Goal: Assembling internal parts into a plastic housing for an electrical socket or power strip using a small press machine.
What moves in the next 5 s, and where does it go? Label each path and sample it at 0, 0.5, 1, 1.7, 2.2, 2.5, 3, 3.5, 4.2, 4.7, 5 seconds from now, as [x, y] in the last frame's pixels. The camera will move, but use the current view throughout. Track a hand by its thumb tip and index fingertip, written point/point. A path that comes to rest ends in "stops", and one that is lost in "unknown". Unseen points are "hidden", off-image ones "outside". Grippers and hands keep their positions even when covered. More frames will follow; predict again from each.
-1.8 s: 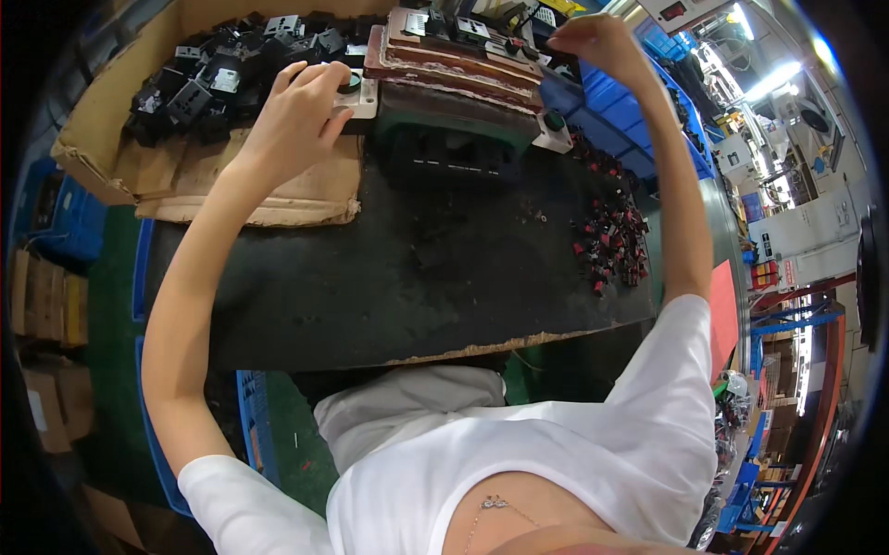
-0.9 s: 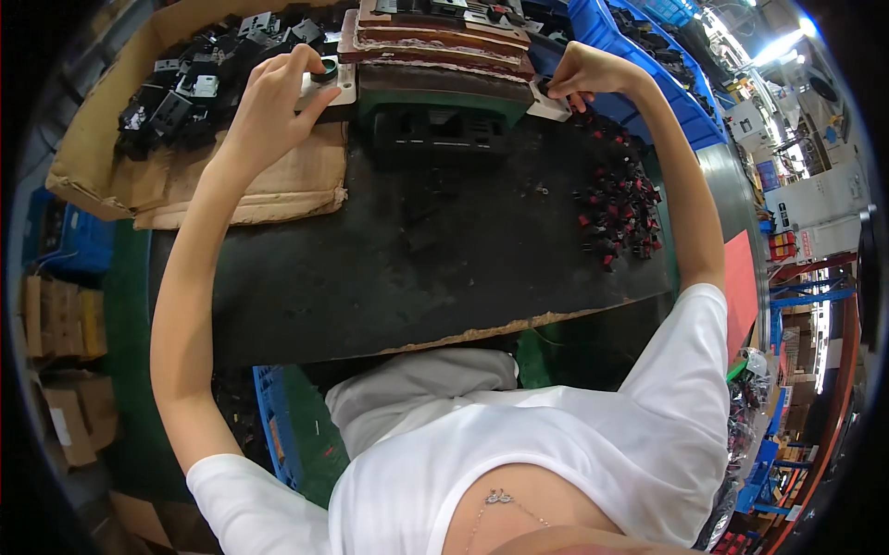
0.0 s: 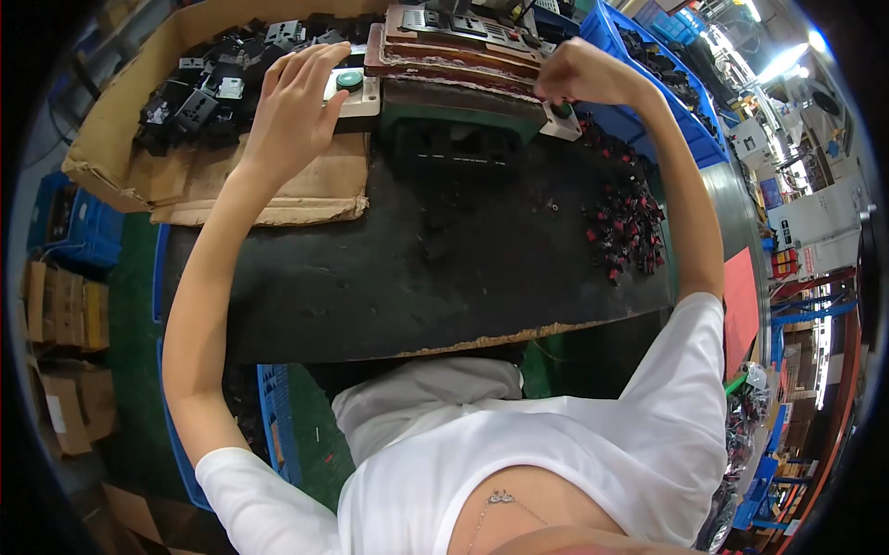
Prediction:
black faceplate with socket and red switch: [465, 26] [455, 16] [444, 120] [460, 117] [469, 115] [472, 112] [457, 115] [462, 115] [441, 94] hidden hidden
left hand: [340, 88]/[348, 45] [337, 97]/[363, 63] [407, 128]/[414, 89] [400, 126]/[417, 91] [402, 123]/[421, 87] [400, 123]/[412, 85] [363, 70]/[386, 98] [353, 58]/[381, 119] [405, 119]/[417, 178] [114, 57]/outside [214, 108]/[208, 70]
right hand: [541, 87]/[552, 92] [467, 33]/[461, 7] [476, 137]/[483, 72] [511, 126]/[530, 92] [511, 128]/[530, 93] [515, 128]/[530, 91] [519, 114]/[499, 122] [517, 117]/[495, 123] [560, 96]/[502, 99] [478, 172]/[476, 148] [482, 164]/[479, 144]

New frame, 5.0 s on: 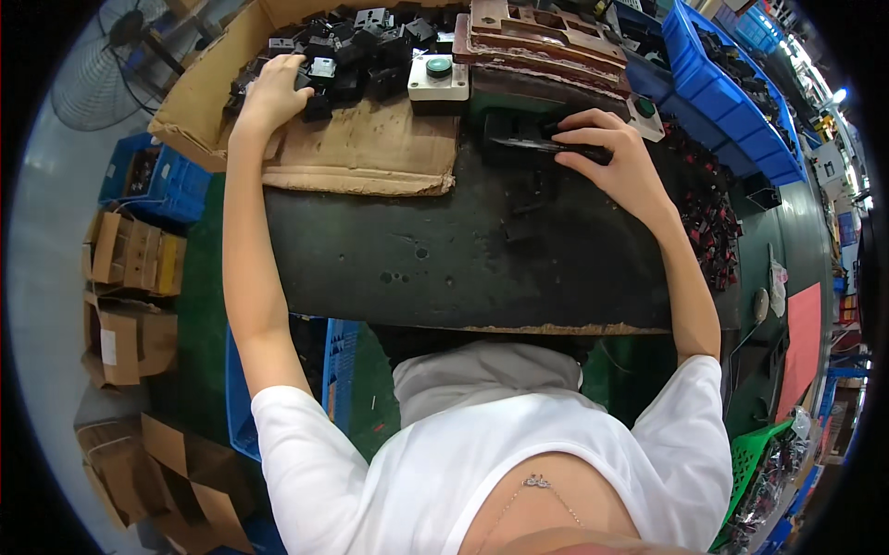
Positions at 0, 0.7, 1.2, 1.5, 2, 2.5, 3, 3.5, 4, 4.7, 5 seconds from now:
black slotted faceplate: [547, 144] [538, 22] [553, 26] stops
black socket module: hidden hidden [261, 68] [325, 20] [543, 10] [550, 15] [551, 16] [562, 21] stops
red rocker switch: hidden hidden hidden hidden hidden [687, 131] [692, 114] [678, 116] [665, 128] [630, 75] [622, 37]
left hand: [308, 83]/[301, 48] [321, 69]/[279, 82] [271, 75]/[256, 45] [339, 35]/[318, 2] [526, 5]/outside [555, 17]/[560, 1] [552, 15]/[552, 1] [584, 112]/[577, 90] [541, 198]/[542, 183] [534, 216]/[549, 192] [568, 138]/[572, 109]
right hand: [569, 156]/[567, 137] [576, 31]/[570, 25] [673, 132]/[665, 120] [701, 163]/[698, 150] [693, 153]/[691, 140] [691, 131]/[688, 131] [707, 120]/[692, 101] [689, 116]/[675, 99] [681, 135]/[676, 131] [634, 82]/[629, 59] [622, 43]/[622, 9]

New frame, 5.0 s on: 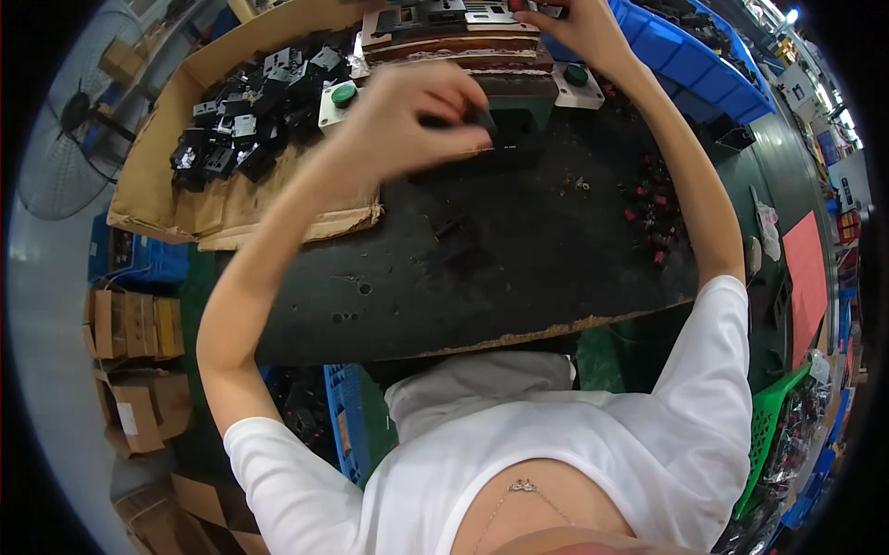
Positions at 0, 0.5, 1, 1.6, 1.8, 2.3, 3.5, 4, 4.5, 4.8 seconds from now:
black slotted faceplate: [450, 18] [450, 18] [450, 18] [450, 18] [450, 18] [450, 18] [450, 18] [450, 18] [450, 6] [464, 77]
black socket module: [446, 11] [446, 11] [446, 11] [446, 11] [446, 11] [446, 11] [446, 11] [446, 11] [453, 48] [458, 73]
red rocker switch: [520, 6] [508, 2] hidden hidden hidden [494, 8] hidden hidden hidden [530, 70]
left hand: [475, 137]/[474, 104] [396, 8]/outside [401, 11]/outside [399, 13]/[392, 2] [401, 11]/[393, 1] [348, 34]/[345, 25] [346, 77]/[337, 80] [400, 19]/outside [449, 17]/outside [454, 97]/[444, 34]
right hand: [521, 12]/outside [495, 3]/outside [499, 7]/outside [499, 7]/[502, 1] [500, 7]/[502, 0] [565, 33]/[563, 28] [572, 77]/[580, 80] [572, 78]/[584, 83] [568, 74]/[578, 79] [541, 52]/[526, 34]

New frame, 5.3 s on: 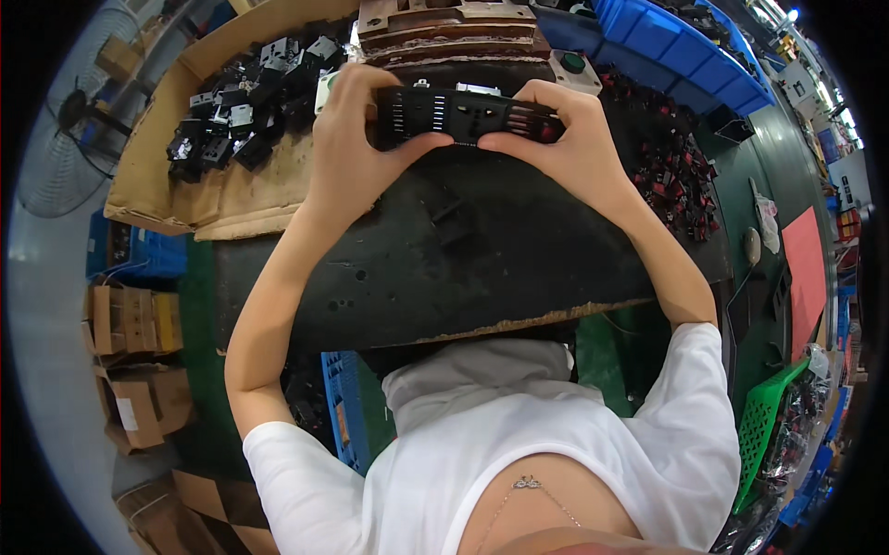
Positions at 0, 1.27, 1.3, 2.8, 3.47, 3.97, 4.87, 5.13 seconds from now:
black slotted faceplate: [465, 115] [465, 126] [465, 123] [463, 91] [404, 112] [89, 312] hidden hidden
black slotted faceplate: [463, 129] [463, 129] [463, 129] [463, 129] [463, 130] [464, 130] outside [434, 2]
black socket module: [475, 114] [472, 108] [474, 106] [470, 92] [410, 102] hidden hidden hidden
red rocker switch: [547, 129] hidden hidden hidden [498, 125] hidden hidden hidden
left hand: [439, 134]/[403, 81] [425, 125]/[399, 128] [429, 125]/[399, 132] [304, 67]/[387, 90] [417, 121]/[446, 200] [124, 345]/[123, 252] [280, 138]/[238, 135] [265, 145]/[229, 136]
right hand: [488, 140]/[511, 117] [492, 148]/[518, 121] [493, 144]/[519, 118] [537, 76]/[523, 89] [515, 104]/[483, 96] [496, 141]/[491, 115] [480, 13]/outside [460, 4]/[453, 0]

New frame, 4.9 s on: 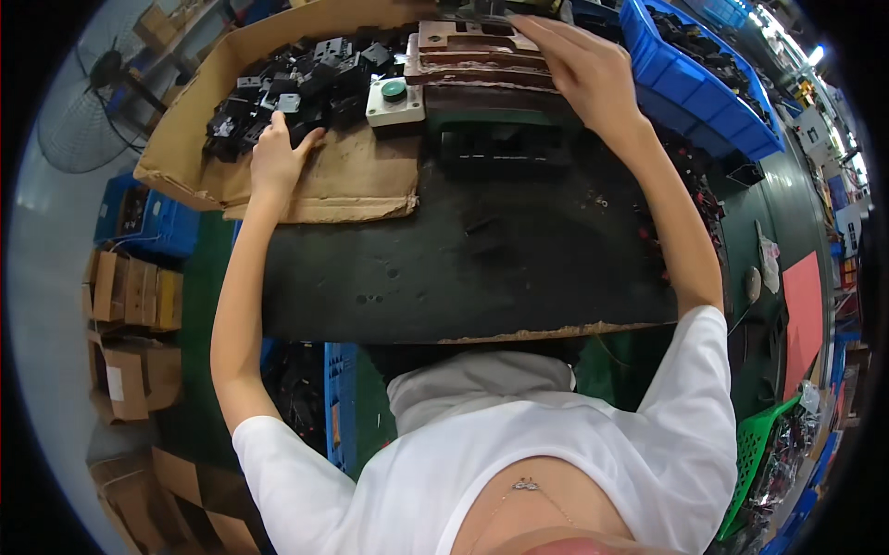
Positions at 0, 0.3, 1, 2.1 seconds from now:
black slotted faceplate: [489, 14] [495, 28] [517, 38] [517, 38]
black socket module: [297, 133] [289, 134] [471, 12] [481, 24]
left hand: [324, 132]/[282, 121] [308, 136]/[273, 120] [480, 18]/outside [494, 27]/[500, 13]
right hand: [539, 47]/[522, 27] [518, 34]/[511, 29] [670, 100]/[662, 89] [645, 135]/[638, 118]

